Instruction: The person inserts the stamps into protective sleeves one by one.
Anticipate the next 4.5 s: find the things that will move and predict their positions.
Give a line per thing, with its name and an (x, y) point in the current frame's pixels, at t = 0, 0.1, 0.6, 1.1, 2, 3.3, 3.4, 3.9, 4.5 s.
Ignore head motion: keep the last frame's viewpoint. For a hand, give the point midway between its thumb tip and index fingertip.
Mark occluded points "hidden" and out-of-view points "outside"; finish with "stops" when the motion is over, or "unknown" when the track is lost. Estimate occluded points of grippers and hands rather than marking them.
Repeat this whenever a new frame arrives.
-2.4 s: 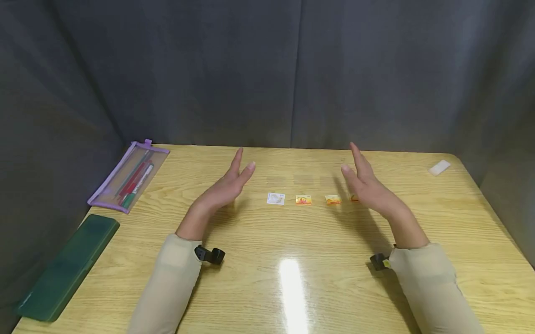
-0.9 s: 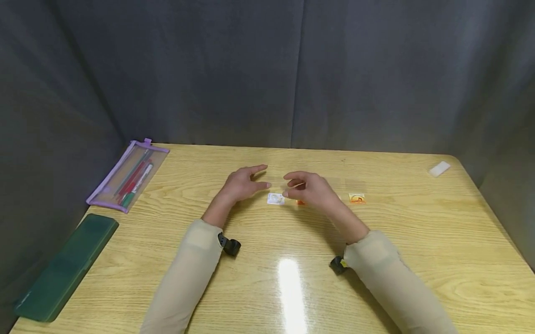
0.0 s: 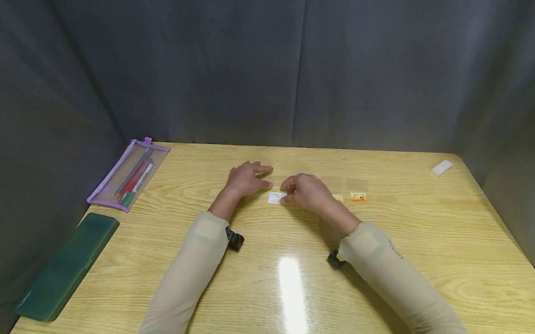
white postage stamp: (277, 198) (277, 198) (275, 198) (275, 200) (295, 176) (309, 166) (309, 166) stops
clear plastic stamp sleeve: (277, 180) (277, 180) (277, 180) (277, 181) (276, 168) (284, 170) stops
left hand: (272, 175) (273, 175) (273, 177) (273, 178) (271, 171) (280, 170) (281, 171) (281, 169) (281, 164)
right hand: (280, 194) (279, 196) (279, 197) (280, 199) (297, 176) (309, 164) stops

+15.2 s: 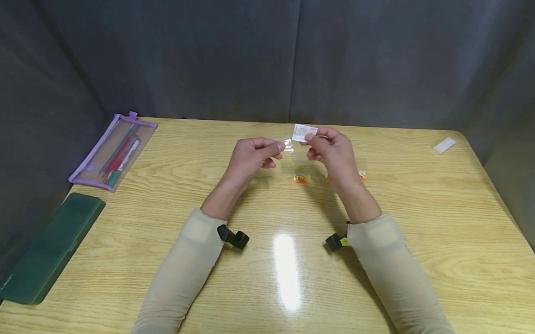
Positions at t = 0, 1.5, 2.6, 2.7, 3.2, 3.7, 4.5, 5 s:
white postage stamp: (304, 134) (297, 146) (300, 144) (299, 145) (298, 148) (303, 140) stops
right hand: (306, 137) (298, 150) (299, 146) (299, 148) (296, 152) (302, 145) stops

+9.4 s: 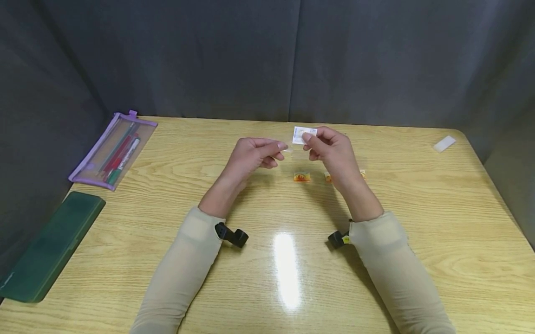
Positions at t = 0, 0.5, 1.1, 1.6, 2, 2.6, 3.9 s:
white postage stamp: (304, 135) (304, 137) (305, 136) (301, 142) (299, 146) stops
right hand: (303, 140) (303, 140) (303, 138) (300, 143) (299, 147) (298, 148) (297, 151)

